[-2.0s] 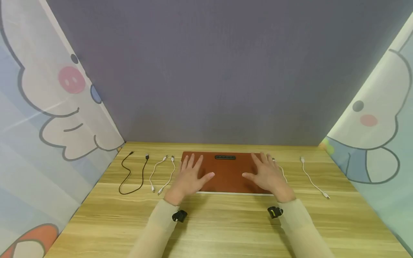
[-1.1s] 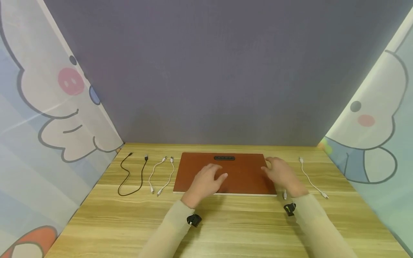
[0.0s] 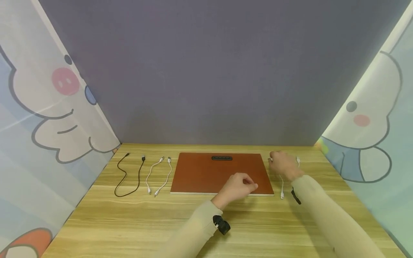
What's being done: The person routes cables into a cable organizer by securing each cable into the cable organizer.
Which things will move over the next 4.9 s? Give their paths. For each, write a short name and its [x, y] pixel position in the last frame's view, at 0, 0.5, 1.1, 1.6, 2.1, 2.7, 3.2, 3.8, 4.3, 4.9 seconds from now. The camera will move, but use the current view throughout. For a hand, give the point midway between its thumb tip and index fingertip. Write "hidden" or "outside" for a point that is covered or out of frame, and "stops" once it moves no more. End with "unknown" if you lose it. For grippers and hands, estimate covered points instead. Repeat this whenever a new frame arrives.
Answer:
white USB cable: [282, 179] [281, 175] [280, 175] [277, 180] [276, 180] [275, 181] [276, 181] [266, 179] [258, 178] [250, 177]
left hand: [259, 190] [270, 194] [273, 196] [276, 200] [279, 208] [279, 208] [281, 211] [268, 205] [256, 203] [247, 202]
right hand: [273, 164] [274, 162] [275, 166] [278, 168] [280, 171] [280, 171] [278, 170] [272, 164] [264, 161] [255, 161]

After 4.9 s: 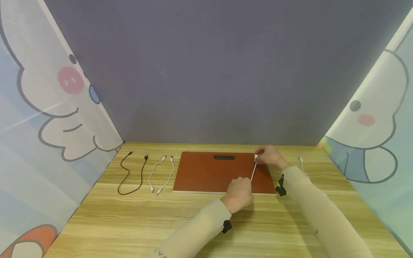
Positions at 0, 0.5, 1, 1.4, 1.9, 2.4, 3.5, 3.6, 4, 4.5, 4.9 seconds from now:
white USB cable: [252, 176] [245, 173] [238, 170] [234, 168] [230, 168] stops
left hand: [249, 201] [243, 198] [237, 191] [232, 191] [231, 190] [228, 190] [230, 191] [231, 191] [232, 190] stops
right hand: [257, 160] [248, 155] [240, 150] [234, 147] [228, 147] [225, 147] [226, 152] stops

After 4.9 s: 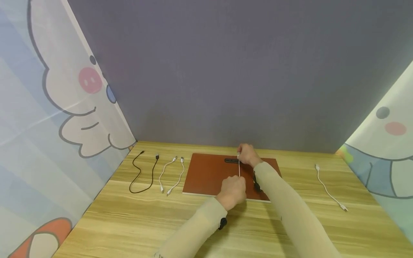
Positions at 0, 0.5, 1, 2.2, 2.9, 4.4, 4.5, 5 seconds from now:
white USB cable: [325, 188] [325, 188] [325, 188] [325, 188] hidden [321, 183] [319, 183] [308, 186]
right hand: [239, 156] [238, 157] [239, 156] [263, 151] [289, 145] [321, 173] unknown

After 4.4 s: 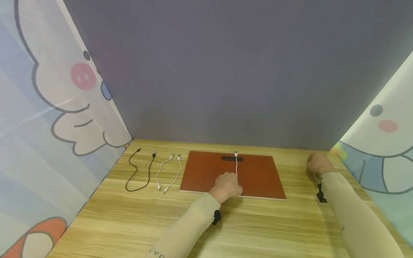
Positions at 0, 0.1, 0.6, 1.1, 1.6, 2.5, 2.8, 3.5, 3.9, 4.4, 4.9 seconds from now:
white USB cable: [318, 179] [315, 180] [304, 182] [293, 182] [287, 182] [273, 184] [270, 184] [276, 180] [272, 176] [262, 173] [258, 171]
left hand: [238, 193] [238, 193] [238, 194] [238, 194] [237, 193] [240, 188] [247, 187] [253, 190] [255, 189] [268, 189] [264, 187]

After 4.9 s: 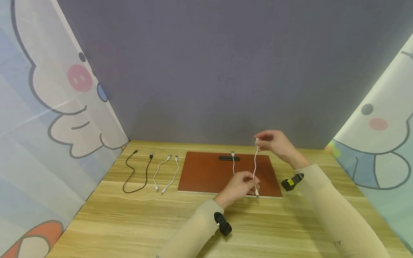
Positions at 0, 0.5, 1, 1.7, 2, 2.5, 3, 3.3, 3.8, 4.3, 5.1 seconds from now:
white USB cable: [255, 168] [250, 165] [246, 163] [242, 166] [241, 168] [241, 170] [238, 170] stops
left hand: [261, 186] [252, 183] [248, 181] [245, 188] [242, 191] [241, 193] [241, 192] [242, 193] [241, 193] [241, 194] [242, 189]
right hand: [257, 142] [253, 138] [250, 137] [241, 140] [240, 144] [238, 149] [236, 152] stops

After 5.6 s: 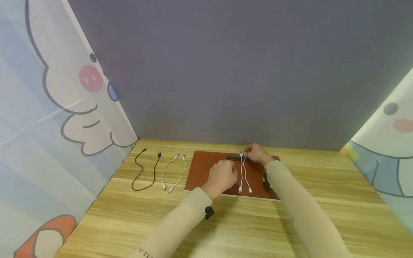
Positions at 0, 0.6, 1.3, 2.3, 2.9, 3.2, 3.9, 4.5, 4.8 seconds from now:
white USB cable: [183, 174] [183, 174] hidden hidden [183, 173] [182, 174] [191, 175] [199, 174] [206, 172]
left hand: [236, 176] [212, 159] [191, 155] [187, 161] [186, 160] [186, 160] [196, 158] [207, 155] [212, 152]
right hand: [246, 154] [245, 155] [245, 155] [245, 154] [246, 151] [245, 151] [237, 157] [227, 165] [219, 172]

